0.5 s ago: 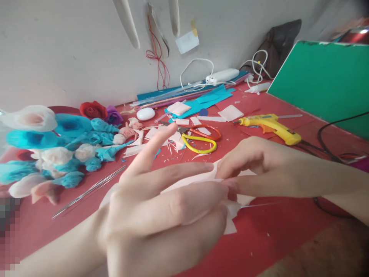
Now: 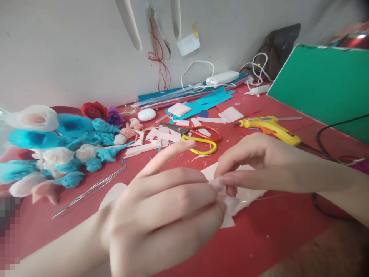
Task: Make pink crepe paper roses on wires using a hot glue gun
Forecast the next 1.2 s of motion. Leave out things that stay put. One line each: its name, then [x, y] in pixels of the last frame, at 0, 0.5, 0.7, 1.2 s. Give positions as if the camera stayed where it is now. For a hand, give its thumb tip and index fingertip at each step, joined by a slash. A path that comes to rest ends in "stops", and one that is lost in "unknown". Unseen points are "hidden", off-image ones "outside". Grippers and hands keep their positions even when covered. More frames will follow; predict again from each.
right hand: [221, 187]/[219, 197] [223, 212]/[223, 214] [217, 199]/[214, 198] [242, 123]/[242, 127]

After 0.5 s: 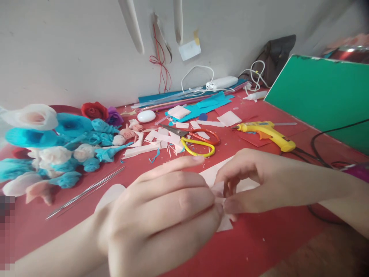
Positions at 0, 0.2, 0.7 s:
pale pink crepe paper rose on wire: [218, 195] [219, 195] [215, 187]
right hand: [220, 214]/[221, 216] [215, 201]/[212, 200] [240, 127]/[240, 131]

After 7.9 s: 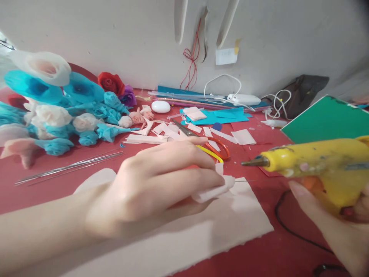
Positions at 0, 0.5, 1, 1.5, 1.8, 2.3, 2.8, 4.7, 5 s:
pale pink crepe paper rose on wire: [214, 189] [202, 184] [220, 194] [219, 198] [220, 200] [224, 201] [225, 202] [214, 191] [213, 190]
yellow hot glue gun: hidden [281, 157] [301, 159] stops
left hand: [210, 187]/[215, 189] [208, 188]/[212, 184] [220, 199]/[225, 196] [221, 201]/[231, 200] [220, 202]/[230, 201] [215, 214]/[226, 216] [211, 212]/[224, 213] [223, 200]/[229, 191] [224, 197]/[224, 189]

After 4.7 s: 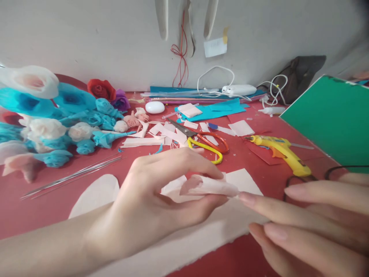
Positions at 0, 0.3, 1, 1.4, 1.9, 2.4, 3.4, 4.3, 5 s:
pale pink crepe paper rose on wire: [209, 186] [207, 185] [201, 177] [202, 177] [200, 181] [203, 181] [205, 192] [203, 185] [203, 184]
left hand: [219, 194]/[223, 184] [219, 191]/[218, 183] [214, 183]/[217, 171] [215, 186]/[217, 167] [219, 190]/[216, 167] [217, 192]/[215, 165] [220, 195]/[221, 179] [208, 189]/[207, 178] [207, 188]/[206, 179]

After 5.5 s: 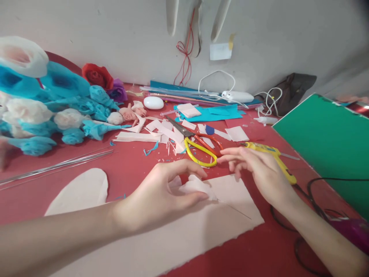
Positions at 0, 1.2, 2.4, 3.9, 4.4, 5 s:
pale pink crepe paper rose on wire: [197, 186] [198, 187] [197, 186] [197, 187] [201, 199] [227, 222]
left hand: [202, 192]/[200, 184] [204, 191]/[202, 183] [203, 192]/[201, 183] [202, 191]/[201, 181] [206, 206]/[208, 196] [197, 229]/[247, 251]
right hand: [238, 149]/[222, 155] [233, 161]/[242, 164] [227, 161]/[230, 166] [228, 169]/[220, 162] [212, 237]/[211, 194] [225, 245]/[216, 225]

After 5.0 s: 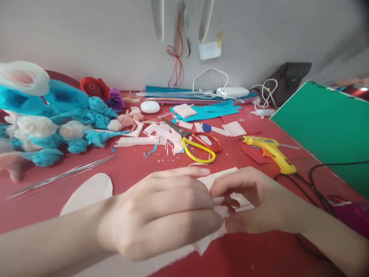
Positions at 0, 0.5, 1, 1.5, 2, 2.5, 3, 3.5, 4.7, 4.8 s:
pale pink crepe paper rose on wire: [220, 211] [221, 218] [222, 223] [219, 198] [206, 186] [201, 190] [199, 189] [195, 184] stops
left hand: [191, 218]/[235, 233] [194, 236]/[253, 241] [205, 236]/[217, 244] [210, 204]/[213, 158] [206, 198]/[221, 196] [223, 212]/[219, 205] [223, 210]/[217, 195] [218, 205]/[221, 191] [212, 200]/[211, 192] [212, 197]/[209, 190]
right hand: [219, 232]/[213, 216] [225, 235]/[218, 228] [225, 241]/[210, 231] [228, 206]/[218, 200] [217, 200]/[217, 204] [217, 204]/[215, 211] [217, 198]/[207, 209] [211, 201]/[207, 210] [214, 197]/[209, 201] [214, 196]/[208, 200]

